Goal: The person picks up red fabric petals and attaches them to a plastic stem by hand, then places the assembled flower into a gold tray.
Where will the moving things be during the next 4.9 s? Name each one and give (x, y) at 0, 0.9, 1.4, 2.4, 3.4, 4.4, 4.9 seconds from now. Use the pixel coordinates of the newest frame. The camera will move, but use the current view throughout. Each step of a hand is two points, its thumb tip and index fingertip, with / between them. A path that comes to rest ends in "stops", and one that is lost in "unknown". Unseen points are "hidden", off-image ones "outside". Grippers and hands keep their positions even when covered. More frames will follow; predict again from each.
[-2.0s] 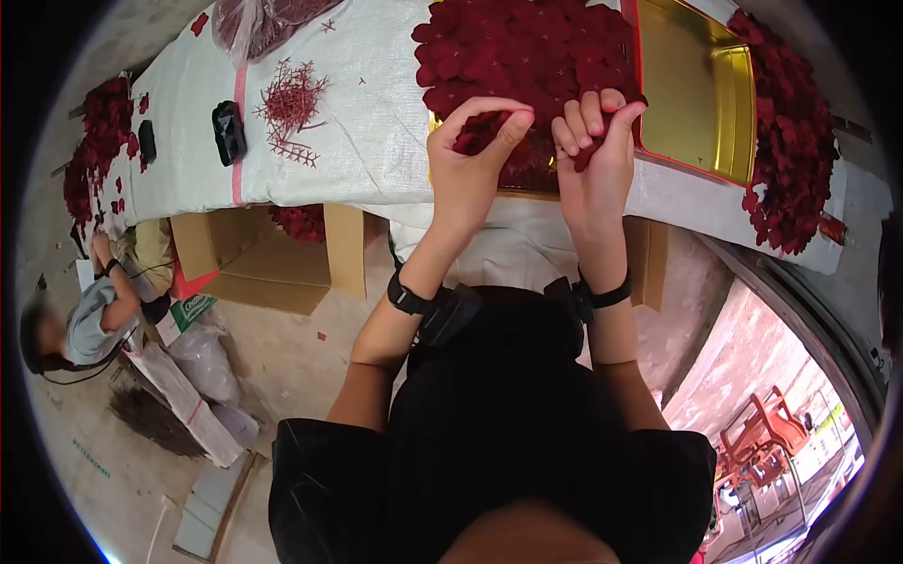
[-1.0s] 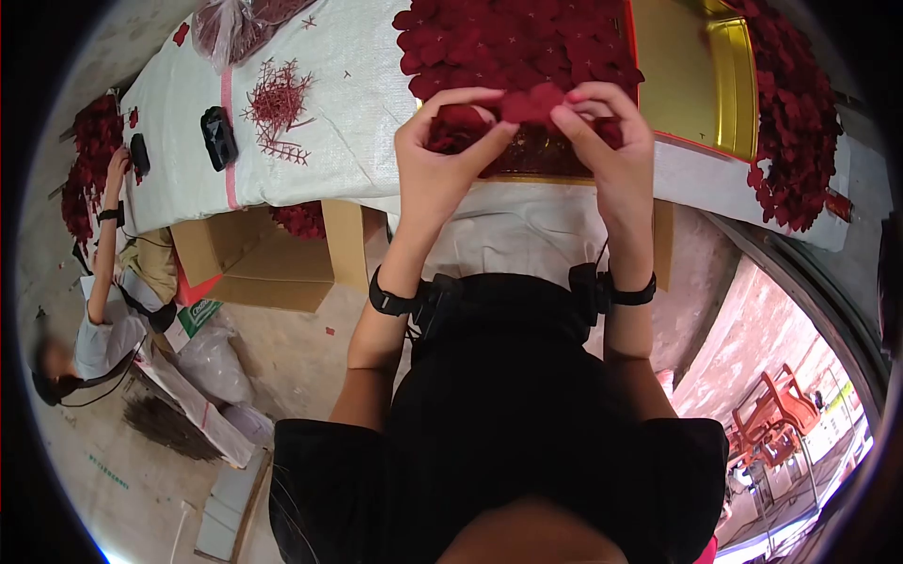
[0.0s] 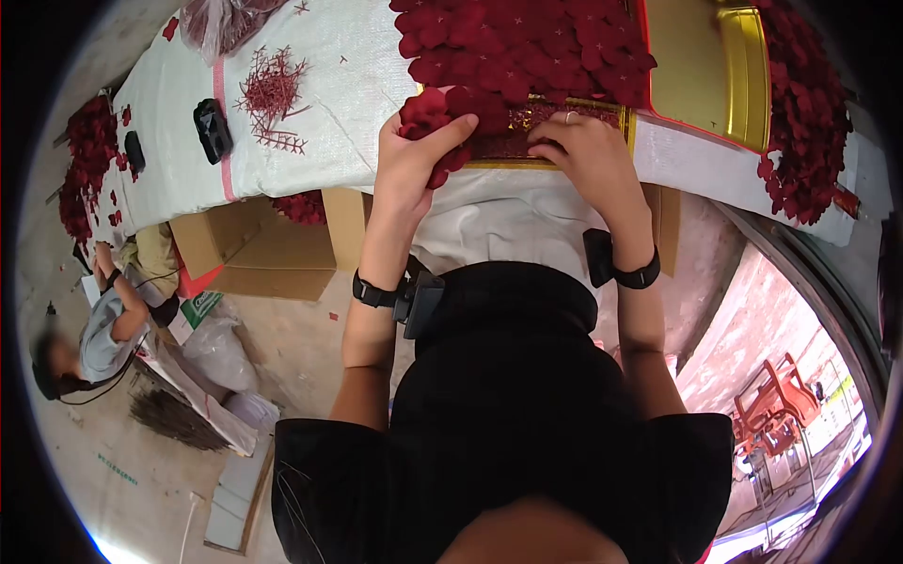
bunch of red fabric petals: (432, 124) (430, 128) (478, 140) (479, 141) (485, 154) (415, 117) (479, 118)
red fabric flower: (484, 111) (480, 106) (521, 121) (535, 127) (543, 136) (497, 63) (495, 59)
red fabric flower: hidden (587, 142) (589, 136) (597, 143) (591, 143) (561, 56) (562, 120)
left hand: (475, 117)/(460, 104) (477, 114)/(455, 111) (523, 137)/(512, 124) (530, 136)/(522, 122) (528, 148)/(531, 130) (451, 92)/(443, 78) (538, 117)/(527, 109)
right hand: (539, 149)/(542, 138) (556, 138)/(551, 128) (561, 131)/(557, 118) (554, 141)/(554, 124) (550, 146)/(550, 126) (524, 48)/(542, 19) (533, 130)/(549, 50)

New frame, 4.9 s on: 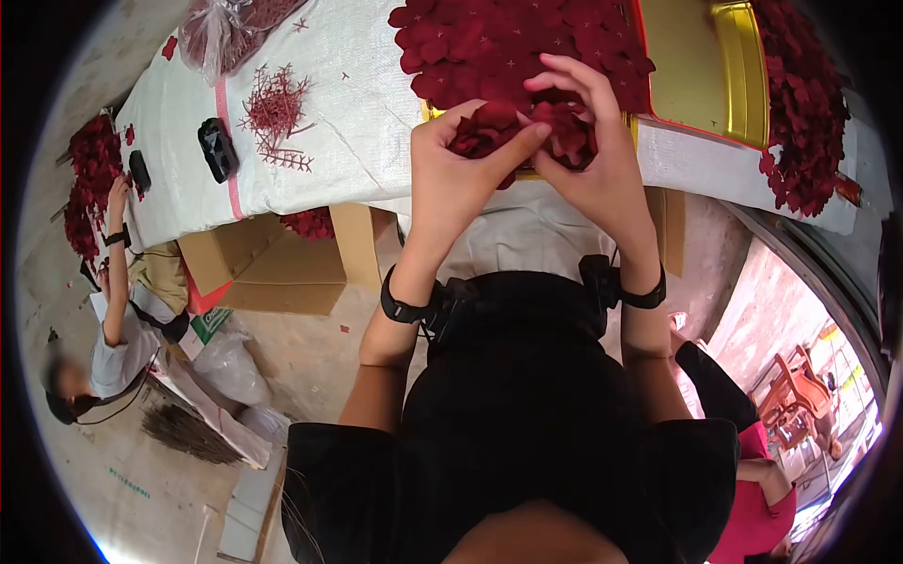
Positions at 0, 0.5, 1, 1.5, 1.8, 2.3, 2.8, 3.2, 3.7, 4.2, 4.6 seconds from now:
bunch of red fabric petals: (484, 134) (501, 143) (469, 145) (470, 150) (458, 144) (451, 142) (462, 148) (468, 150) (477, 160) (478, 171) (479, 175)
red fabric flower: (566, 133) (568, 143) (533, 131) (531, 135) (513, 126) (505, 122) (521, 130) (528, 137) (536, 155) (543, 158) (543, 151)
left hand: (542, 130)/(531, 122) (549, 144)/(544, 137) (516, 149)/(503, 137) (517, 148)/(508, 145) (496, 125)/(490, 131) (494, 124)/(490, 133) (512, 136)/(500, 131) (518, 140)/(506, 129) (530, 152)/(517, 140) (524, 157)/(521, 138) (525, 161)/(525, 140)
right hand: (537, 143)/(550, 63) (566, 154)/(555, 84) (579, 133)/(569, 92) (559, 146)/(563, 100) (556, 157)/(558, 138) (558, 152)/(556, 144) (576, 146)/(570, 123) (557, 150)/(555, 127) (541, 155)/(552, 134) (543, 156)/(587, 142) (547, 149)/(605, 157)

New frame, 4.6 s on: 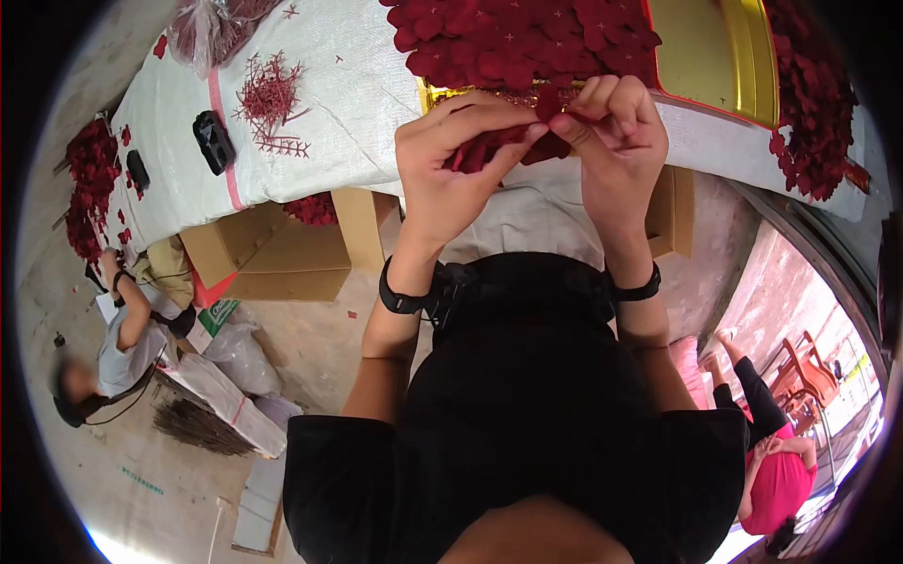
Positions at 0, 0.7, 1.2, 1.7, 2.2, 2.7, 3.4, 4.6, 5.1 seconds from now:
bunch of red fabric petals: (478, 151) (470, 131) (456, 127) (438, 122) (452, 129) (463, 139) (471, 142) (482, 141) (476, 130)
red fabric flower: (546, 124) (526, 98) (500, 83) (471, 74) (495, 79) (519, 88) (527, 92) (541, 104) (518, 86)
left hand: (527, 135)/(525, 112) (520, 120)/(505, 106) (502, 110)/(493, 114) (478, 97)/(470, 109) (503, 106)/(487, 102) (521, 120)/(497, 117) (525, 125)/(509, 120) (534, 127)/(524, 113) (521, 112)/(515, 100)
right hand: (550, 122)/(612, 130) (553, 105)/(564, 60) (574, 111)/(572, 100) (564, 127)/(569, 118) (560, 131)/(569, 105) (544, 135)/(560, 117) (547, 127)/(583, 120) (567, 114)/(615, 106) (546, 121)/(567, 63)

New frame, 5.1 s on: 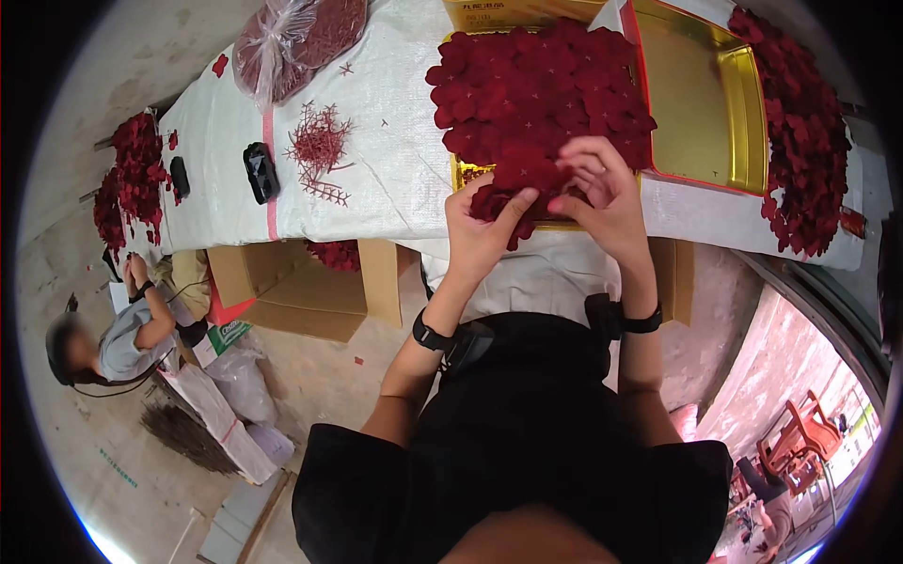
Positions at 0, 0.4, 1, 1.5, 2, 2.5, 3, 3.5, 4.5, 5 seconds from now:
bunch of red fabric petals: (495, 206) (485, 212) (434, 196) (460, 190) (478, 195) (472, 184) (477, 180) (468, 185) (438, 190) (445, 188)
red fabric flower: (532, 171) (528, 168) (476, 116) (482, 113) (482, 113) (482, 113) (482, 113) (482, 113) hidden hidden
single red fabric petal piece: hidden hidden hidden (492, 175) (521, 171) (543, 141) (589, 98) (597, 110) stops
red fabric flower: hidden hidden hidden hidden hidden hidden hidden (534, 167) (502, 160) (507, 159)
left hand: (532, 193)/(528, 183) (522, 200)/(516, 191) (457, 175)/(458, 170) (501, 184)/(487, 175) (523, 189)/(513, 173) (510, 168)/(509, 163) (509, 155)/(501, 150) (503, 158)/(503, 160) (486, 167)/(473, 161) (489, 165)/(477, 157)
right hand: (551, 202)/(571, 154) (545, 187)/(551, 144) (487, 122)/(494, 86) (481, 190)/(484, 165) (535, 161)/(533, 152) (573, 130)/(567, 116) (616, 129)/(615, 114) (578, 187)/(579, 180) (540, 203)/(539, 194) (553, 206)/(558, 198)

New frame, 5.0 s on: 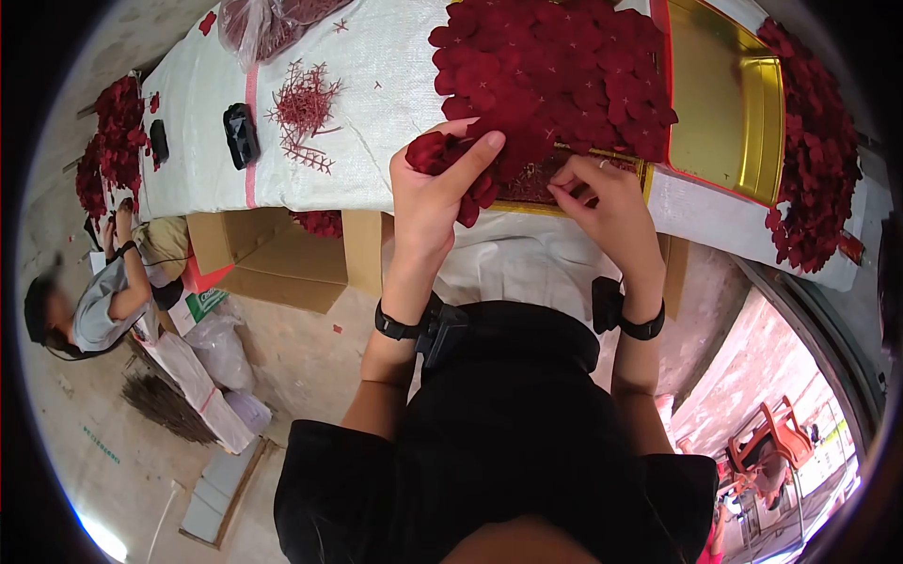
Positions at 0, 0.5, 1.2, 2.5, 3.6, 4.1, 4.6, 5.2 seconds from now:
bunch of red fabric petals: (443, 162) (465, 180) (488, 194) (414, 163) (456, 185) (446, 193) (457, 194) (460, 240)
red fabric flower: (518, 135) (544, 162) (561, 173) (476, 131) (530, 169) (519, 167) (543, 187) (559, 251)
left hand: (496, 141)/(482, 130) (528, 171)/(521, 154) (534, 189)/(546, 170) (459, 131)/(454, 122) (510, 164)/(505, 146) (500, 169)/(494, 150) (511, 177)/(509, 163) (530, 231)/(514, 223)
right hand: (559, 192)/(566, 183) (553, 177)/(567, 160) (554, 183)/(600, 147) (541, 200)/(537, 187) (533, 193)/(549, 173) (516, 189)/(555, 141) (553, 192)/(609, 192) (569, 251)/(599, 244)

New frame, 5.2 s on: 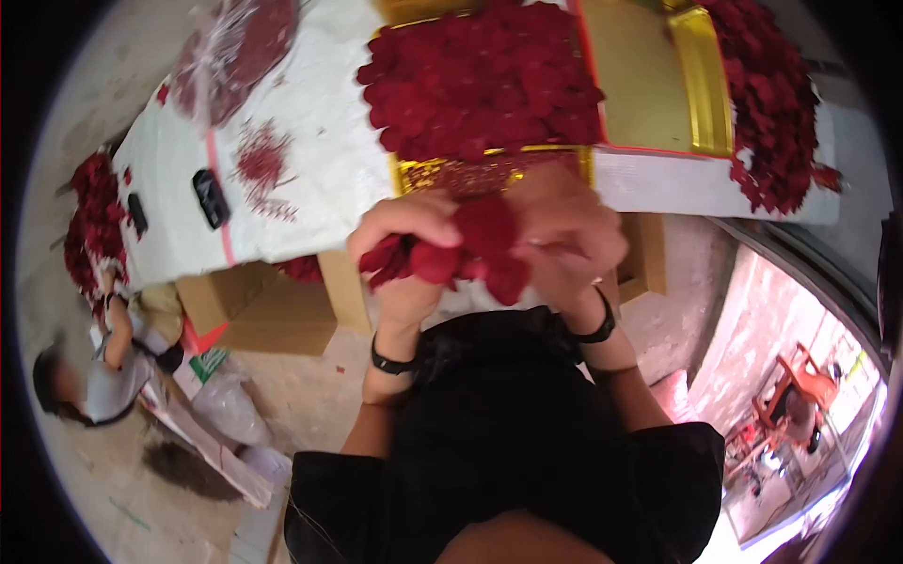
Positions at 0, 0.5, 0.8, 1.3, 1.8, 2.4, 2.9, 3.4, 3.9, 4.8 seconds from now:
bunch of red fabric petals: (391, 259) (388, 240) (379, 251) (382, 273) (399, 282) (378, 205) (378, 186) (393, 195) (399, 197) (393, 186)
red fabric flower: (481, 250) (468, 224) (470, 233) (473, 242) (490, 266) (451, 154) (436, 146) (434, 140) (436, 143) (449, 120)
left hand: (453, 237)/(437, 234) (455, 211)/(428, 214) (451, 218)/(432, 216) (443, 245)/(438, 228) (453, 251)/(455, 241) (431, 174)/(419, 153) (441, 175)/(414, 146) (459, 182)/(437, 175) (457, 177)/(438, 184) (429, 167)/(427, 159)
right hand: (488, 247)/(512, 234) (485, 227)/(512, 208) (474, 233)/(494, 221) (484, 224)/(490, 222) (477, 243)/(496, 236) (467, 169)/(484, 95) (469, 157)/(476, 100) (462, 150)/(472, 102) (466, 154)/(480, 114) (483, 110)/(502, 81)

